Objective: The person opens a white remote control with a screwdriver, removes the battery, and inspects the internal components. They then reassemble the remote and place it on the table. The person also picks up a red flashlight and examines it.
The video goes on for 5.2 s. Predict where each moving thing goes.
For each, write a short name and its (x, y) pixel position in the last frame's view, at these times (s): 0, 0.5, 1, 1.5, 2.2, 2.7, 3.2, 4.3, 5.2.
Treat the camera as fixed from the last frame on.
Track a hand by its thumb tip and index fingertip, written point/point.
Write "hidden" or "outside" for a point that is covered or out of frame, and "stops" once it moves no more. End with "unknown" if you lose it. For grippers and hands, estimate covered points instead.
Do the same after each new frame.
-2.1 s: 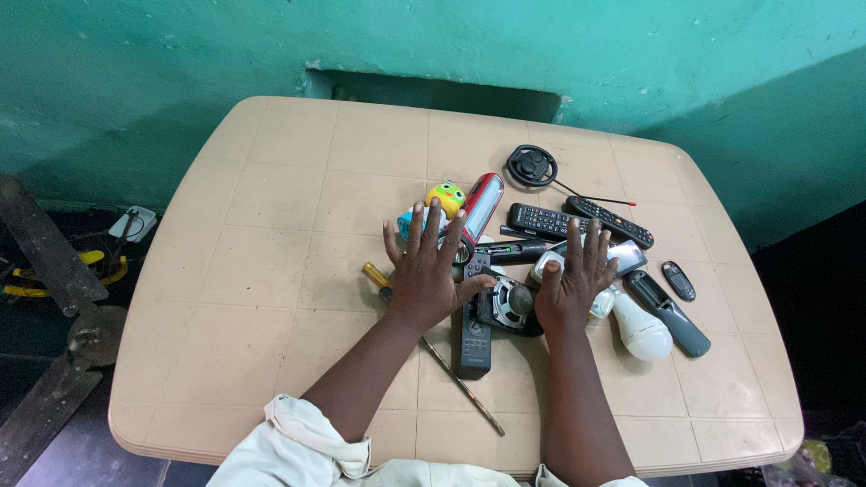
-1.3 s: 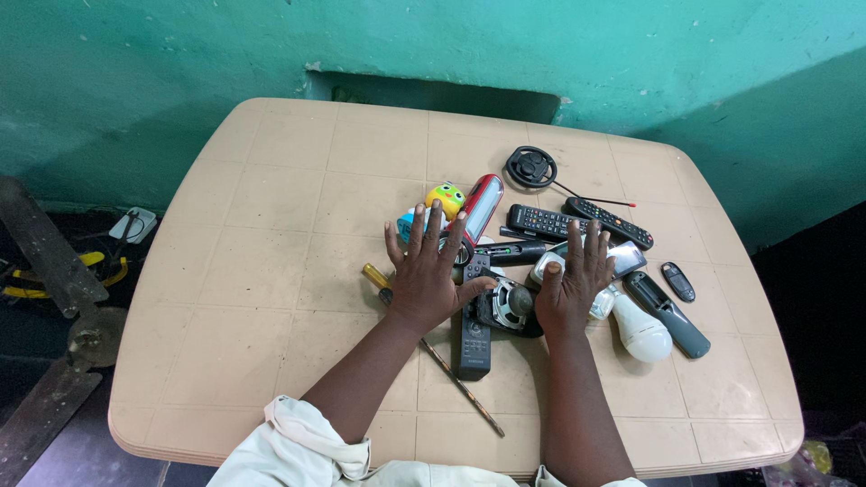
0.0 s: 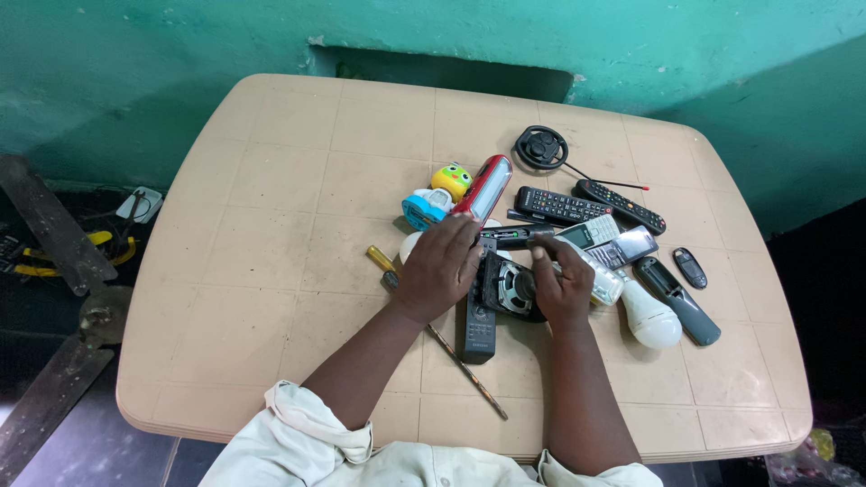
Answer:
white LED lamp body: (591, 275) (591, 275) (591, 275) (591, 275) (599, 271) (588, 246) (604, 251) (480, 272) (450, 290)
red flashlight: (484, 192) (484, 192) (484, 192) (484, 192) (484, 192) (484, 192) (499, 203) stops
white light bulb: (411, 248) (426, 251) (440, 253) (443, 250) (421, 238) (398, 241) (435, 231) (458, 232) (458, 232)
black and grey remote control: (478, 306) (478, 306) (483, 294) (482, 294) (485, 304) (485, 304) (510, 314) (469, 362) (469, 362)
small black speaker: (514, 287) (512, 278) (515, 259) (526, 270) (551, 295) stops
left hand: (481, 252)/(477, 219) (457, 248)/(459, 207) (452, 240)/(441, 207) (458, 252)/(433, 206) (430, 232)/(409, 206) (472, 273)/(441, 212) (497, 263)/(476, 218) (487, 311)/(468, 250) (479, 296)/(466, 254)
right hand: (538, 248)/(538, 236) (497, 271)/(507, 244) (519, 249)/(525, 238) (492, 260)/(504, 239) (563, 265)/(594, 236) (555, 245)/(599, 217) (564, 237)/(619, 216) (510, 253)/(511, 219) (483, 279)/(484, 233)

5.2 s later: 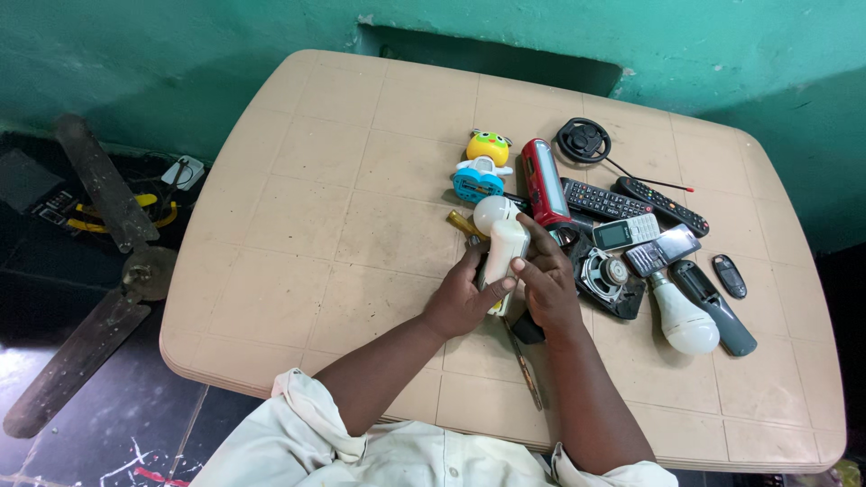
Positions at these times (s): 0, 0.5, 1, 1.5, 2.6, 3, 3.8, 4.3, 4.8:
white LED lamp body: (503, 262) (513, 263) (498, 258) (488, 263) (470, 266) (435, 248) (405, 234) (411, 227) (417, 218)
white LED panel: hidden hidden hidden hidden (527, 252) (495, 256) (455, 237) (491, 239) (489, 247)
black battery: hidden hidden hidden hidden (474, 277) (434, 260) (408, 246) (414, 237) (420, 232)
left hand: (513, 281)/(500, 240) (507, 288)/(501, 237) (479, 267)/(466, 212) (488, 265)/(477, 224) (453, 238)/(459, 215) (418, 213)/(436, 193) (389, 204)/(401, 183) (393, 197)/(396, 182) (492, 264)/(467, 202)
right hand: (517, 265)/(520, 220) (568, 260)/(526, 219) (519, 282)/(504, 228) (493, 271)/(499, 231) (555, 243)/(532, 220) (513, 239)/(497, 229) (469, 219)/(456, 220) (512, 226)/(502, 216) (504, 231)/(493, 224)

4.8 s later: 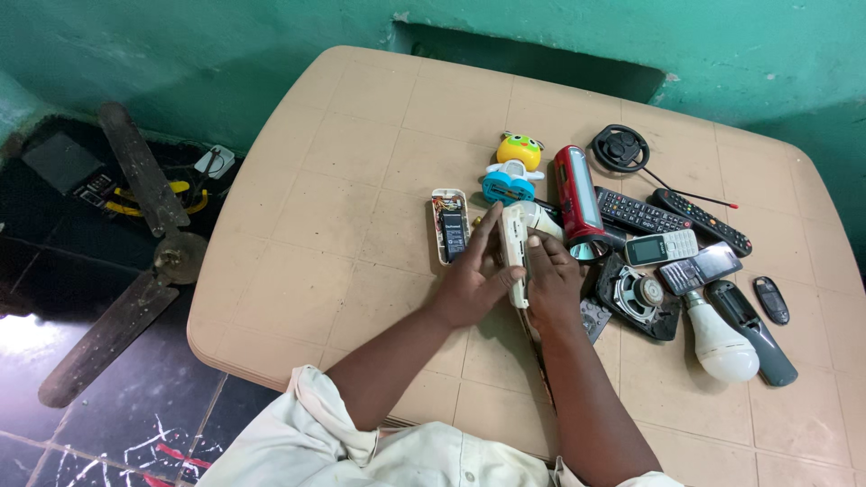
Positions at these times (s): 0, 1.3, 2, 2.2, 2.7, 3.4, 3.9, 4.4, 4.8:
white LED panel: (516, 254) (490, 240) (463, 220) (460, 219) (466, 224) (471, 228) (499, 252) (496, 240) (501, 241)
yellow-handled screwdriver: hidden hidden hidden hidden hidden (557, 190) (573, 247) (603, 257) (595, 280)
left hand: (518, 274)/(496, 208) (484, 246)/(479, 214) (440, 209)/(422, 186) (434, 209)/(420, 186) (440, 212)/(426, 190) (446, 212)/(434, 187) (497, 245)/(476, 206) (515, 266)/(487, 204) (517, 269)/(489, 206)
right hand: (533, 239)/(520, 230) (502, 262)/(500, 233) (498, 271)/(512, 243) (507, 263)/(514, 243) (497, 262)/(508, 238) (544, 220)/(563, 193) (547, 253)/(543, 242) (566, 247)/(569, 238) (552, 254)/(569, 254)

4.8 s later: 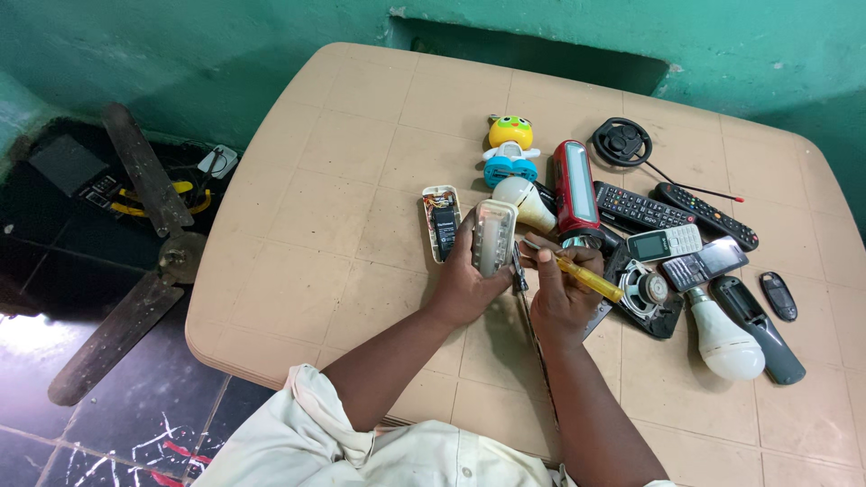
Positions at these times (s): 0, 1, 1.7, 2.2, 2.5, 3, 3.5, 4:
white LED panel: (495, 241) (504, 247) (480, 233) (474, 231) (473, 230) (493, 232) (502, 225) (444, 203)
clear plastic cover: hidden hidden hidden hidden hidden (483, 228) (460, 226) (401, 193)
yellow-handled screwdriver: (589, 279) (595, 278) (572, 291) (558, 298) (571, 296) (551, 285) (569, 273) (549, 275)
left hand: (512, 269)/(483, 205) (519, 277)/(484, 209) (496, 248)/(474, 206) (492, 245)/(467, 202) (490, 246)/(461, 203) (497, 252)/(475, 199) (475, 236)/(473, 206) (434, 213)/(417, 184)
right hand: (547, 252)/(565, 252) (554, 250)/(566, 258) (527, 270)/(542, 268) (513, 271)/(531, 271) (528, 263)/(531, 253) (514, 257)/(510, 262) (530, 248)/(521, 248) (514, 252)/(510, 248)

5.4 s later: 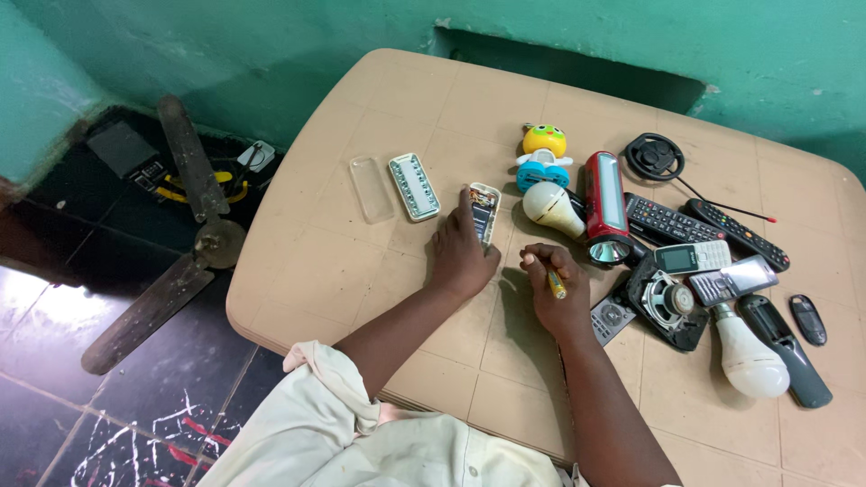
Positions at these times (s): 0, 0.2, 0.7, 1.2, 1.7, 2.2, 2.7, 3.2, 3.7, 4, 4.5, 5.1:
white LED lamp body: (480, 216) (496, 208) (552, 233) (544, 235) (547, 236) (557, 242) (559, 249) (555, 247) (555, 243) (557, 248) (558, 251) (559, 244)
black battery: (479, 223) (496, 216) (562, 237) (552, 233) (554, 234) (563, 238) (561, 246) (554, 243) (550, 240) (552, 245) (554, 247) (562, 240)
yellow-handled screwdriver: (555, 281) (563, 283) (601, 288) (623, 285) (623, 294) (626, 291) (645, 286) (647, 287) (618, 289) (646, 286) stops
left hand: (493, 248)/(460, 184) (494, 250)/(468, 190) (555, 277)/(532, 208) (551, 277)/(528, 219) (552, 276)/(528, 217) (554, 279)/(541, 219) (543, 286)/(550, 221) (546, 284)/(542, 223) (545, 282)/(536, 217) (542, 286)/(544, 223) (543, 288)/(551, 220) (553, 281)/(546, 216)
right hand: (527, 258)/(528, 255) (534, 254)/(532, 249) (576, 250)/(582, 224) (657, 275)/(604, 248) (621, 263)/(595, 261) (623, 259)/(594, 258) (629, 249)/(604, 258) (624, 254)/(606, 255) (581, 259)/(580, 257) (610, 253)/(592, 261) (619, 256)/(603, 261) (611, 255)/(599, 258)

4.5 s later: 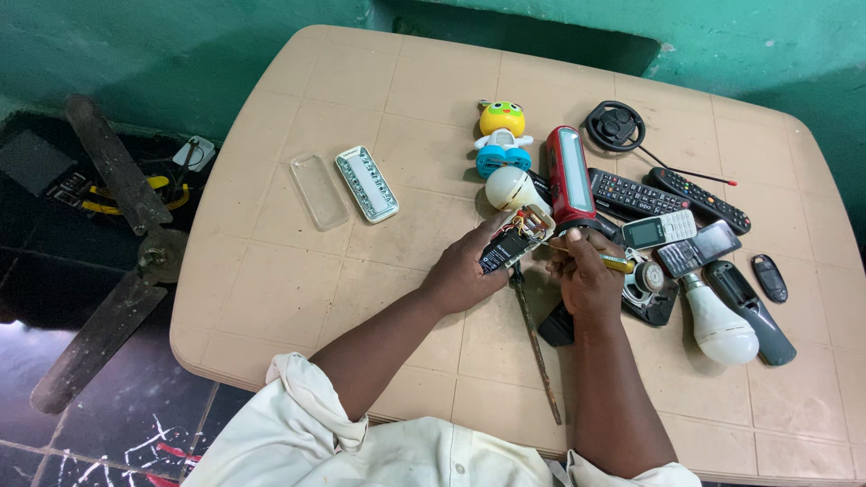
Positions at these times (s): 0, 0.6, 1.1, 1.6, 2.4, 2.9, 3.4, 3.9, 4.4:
yellow-handled screwdriver: (609, 261) (607, 265) (611, 263) (618, 260) (602, 296) (584, 279) (614, 263) (613, 270) (569, 272)
left hand: (507, 275)/(506, 206) (515, 268)/(501, 202) (513, 272)/(505, 203) (517, 277)/(510, 209) (516, 265)/(496, 203) (518, 267)/(507, 205) (514, 271)/(511, 209) (515, 274)/(505, 212) (507, 255)/(488, 206)
right hand: (577, 235)/(563, 240) (570, 235)/(559, 238) (572, 234)/(556, 238) (581, 238)/(573, 239) (556, 262)/(552, 260) (549, 247)/(547, 246) (572, 243)/(566, 247) (573, 251)/(563, 250) (534, 238)/(541, 235)

